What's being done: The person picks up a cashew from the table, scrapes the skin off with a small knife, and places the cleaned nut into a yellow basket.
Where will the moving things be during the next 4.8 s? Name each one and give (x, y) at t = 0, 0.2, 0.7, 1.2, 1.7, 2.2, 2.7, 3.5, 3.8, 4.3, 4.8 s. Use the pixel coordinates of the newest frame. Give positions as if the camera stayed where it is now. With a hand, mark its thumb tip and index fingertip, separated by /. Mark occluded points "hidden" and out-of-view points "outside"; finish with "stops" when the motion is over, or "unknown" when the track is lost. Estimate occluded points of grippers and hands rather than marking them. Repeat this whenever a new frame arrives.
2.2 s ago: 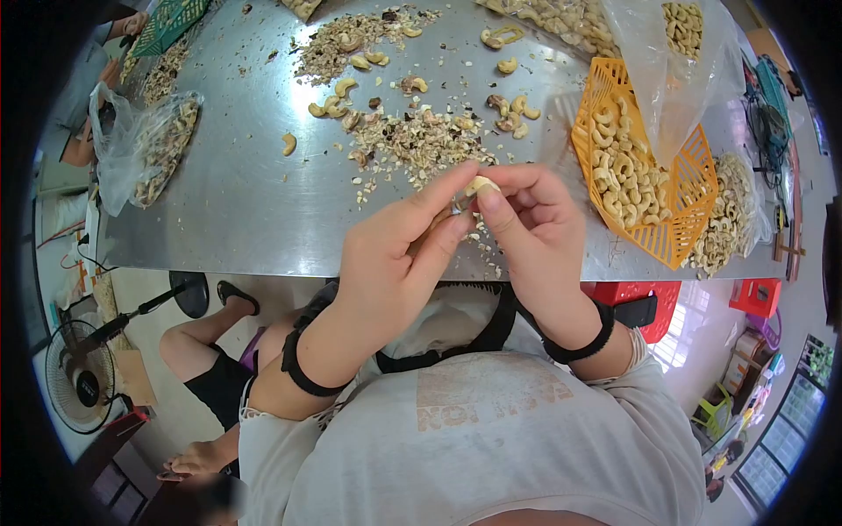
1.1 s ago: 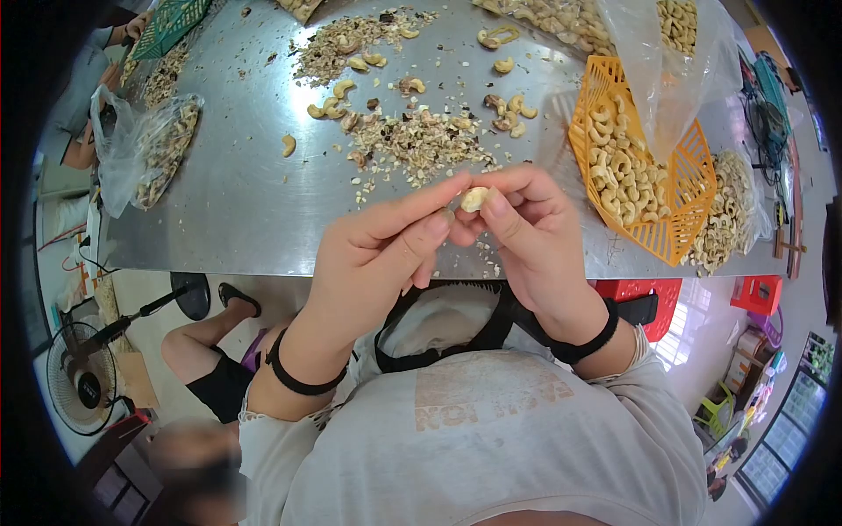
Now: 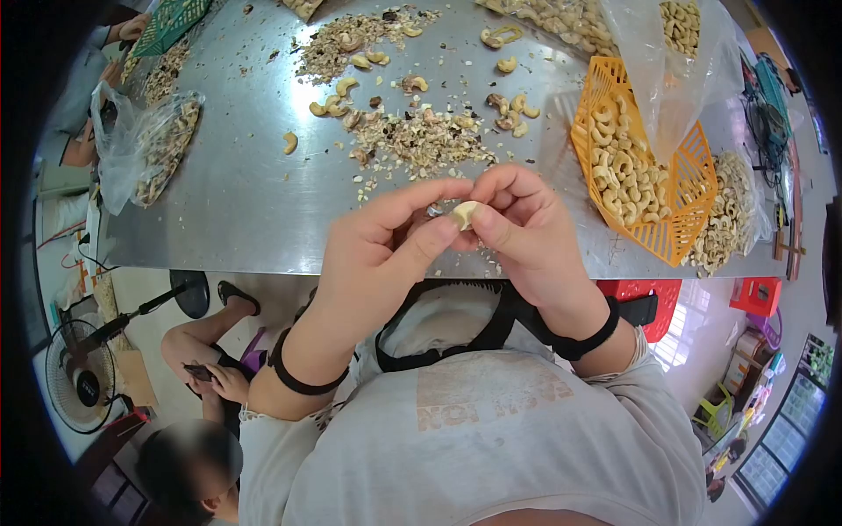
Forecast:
pale cashew nut: (464, 214) (462, 212) (470, 205) (470, 211) (459, 215) (480, 200) (483, 205) (491, 214) (500, 249) (533, 290) (528, 294)
small wooden-handled knife: (433, 212) (429, 217) (433, 221) (432, 221) (401, 212) (440, 219) (448, 212) hidden hidden hidden (319, 240)
left hand: (449, 221)/(460, 185) (454, 226)/(457, 206) (430, 227)/(452, 183) (429, 225)/(446, 185) (428, 209)/(440, 190) (440, 226)/(451, 174) (441, 227)/(457, 172) (429, 223)/(444, 167) (445, 250)/(466, 201) (412, 227)/(422, 190) (330, 239)/(339, 224)
right hand: (486, 209)/(476, 198) (476, 211)/(477, 205) (493, 206)/(476, 194) (490, 215)/(478, 199) (475, 237)/(474, 204) (493, 213)/(485, 185) (492, 218)/(492, 190) (529, 209)/(497, 213) (538, 241)/(504, 243) (558, 293)/(540, 282) (556, 297)/(542, 288)

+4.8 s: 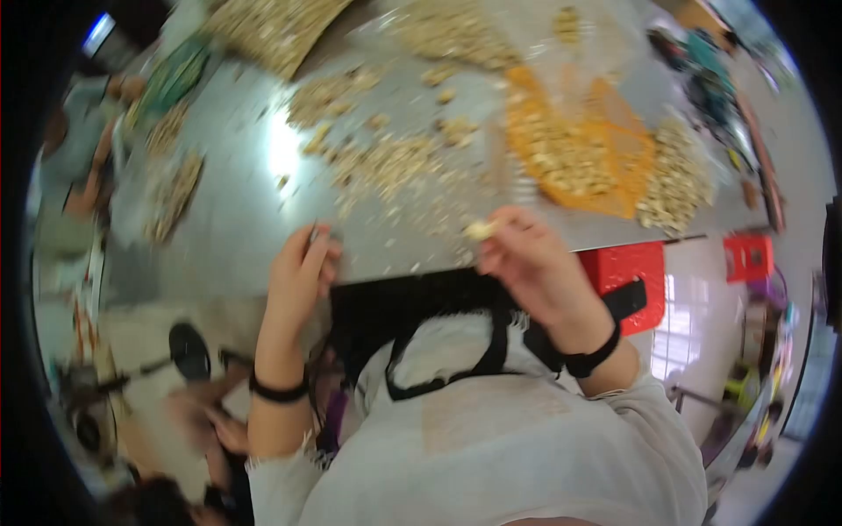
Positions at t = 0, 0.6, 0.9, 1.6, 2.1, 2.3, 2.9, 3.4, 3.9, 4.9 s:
pale cashew nut: (480, 230) (513, 251) (510, 245) (502, 234) (506, 231) (509, 229) (479, 214) (466, 209) (477, 216) (485, 200)
small wooden-handled knife: (313, 243) (306, 264) (305, 265) (304, 264) (302, 266) (266, 293) (286, 334) (276, 335) hidden hidden
left hand: (322, 240)/(329, 232) (314, 233)/(320, 223) (313, 234)/(319, 224) (311, 235)/(319, 223) (308, 242)/(317, 231) (270, 282)/(278, 271) (295, 331)/(298, 327) (284, 336)/(287, 338) (327, 337)/(332, 335) (318, 313)/(317, 314)
right hand: (502, 225)/(491, 225) (539, 250)/(523, 249) unknown

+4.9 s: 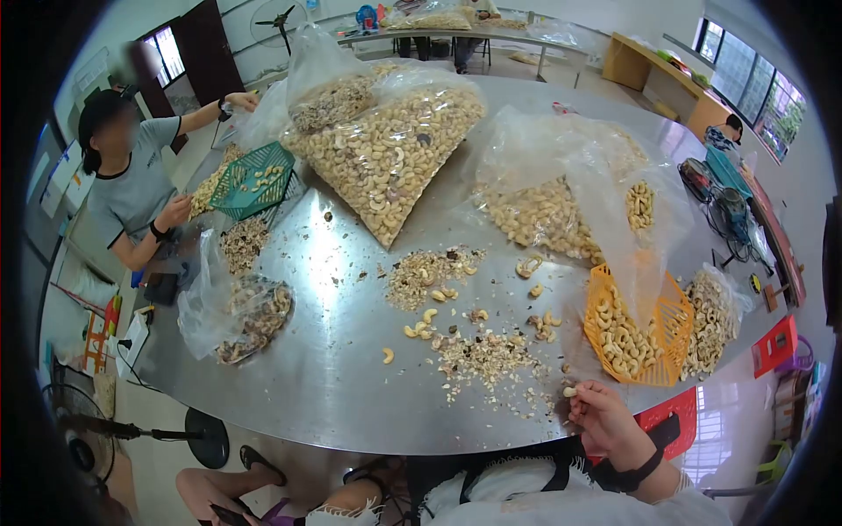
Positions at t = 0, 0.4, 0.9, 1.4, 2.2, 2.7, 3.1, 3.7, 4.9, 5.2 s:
pale cashew nut: (570, 392) (575, 395) (544, 374) (544, 368) (583, 425) (589, 409) (584, 390) (583, 365) (577, 343) (568, 349)
small wooden-handled knife: hidden hidden hidden hidden hidden hidden (330, 454) (337, 410) (550, 349) (546, 364)
left hand: (376, 454)/(373, 454) (374, 458)/(371, 457) (374, 461)/(370, 461) (392, 435)/(387, 434) (389, 432)/(382, 430) (358, 458)/(351, 463) (343, 455)/(338, 457) (360, 416)/(359, 414) (557, 356)/(563, 343) (544, 372)/(554, 344)
right hand: (581, 390)/(578, 392) (588, 392)/(584, 395) (554, 366)/(552, 367) (550, 366)/(549, 364) (592, 425)/(586, 421) (598, 409)/(589, 404) (596, 388)/(583, 386) (597, 363)/(583, 359) (593, 337)/(578, 336) (583, 344)/(570, 342)

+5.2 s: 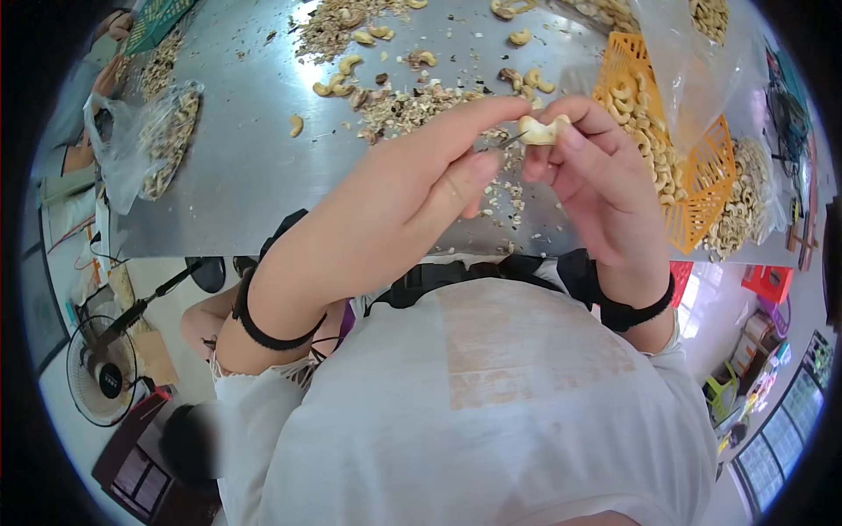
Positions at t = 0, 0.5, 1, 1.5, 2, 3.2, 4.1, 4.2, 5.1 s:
pale cashew nut: (542, 131) (549, 164) (553, 163) (564, 171) (559, 161) (621, 145) (553, 184) (553, 185) (571, 194)
small wooden-handled knife: (489, 150) (487, 183) (485, 198) (505, 201) (497, 172) hidden (481, 175) (483, 179) (530, 203)
left hand: (479, 165)/(514, 114) (484, 198)/(514, 125) (497, 214)/(516, 131) (498, 217)/(535, 124) (504, 198)/(525, 117) (495, 154)/(520, 115) (523, 186)/(527, 169) (519, 192)/(525, 163) (508, 219)/(566, 137)
right hand: (573, 132)/(549, 120) (585, 155)/(547, 153) (572, 181)/(558, 149) (560, 203)/(579, 168) (560, 193)/(577, 154) (622, 163)/(641, 130) (553, 226)/(554, 154) (551, 227)/(555, 152) (548, 238)/(576, 159)

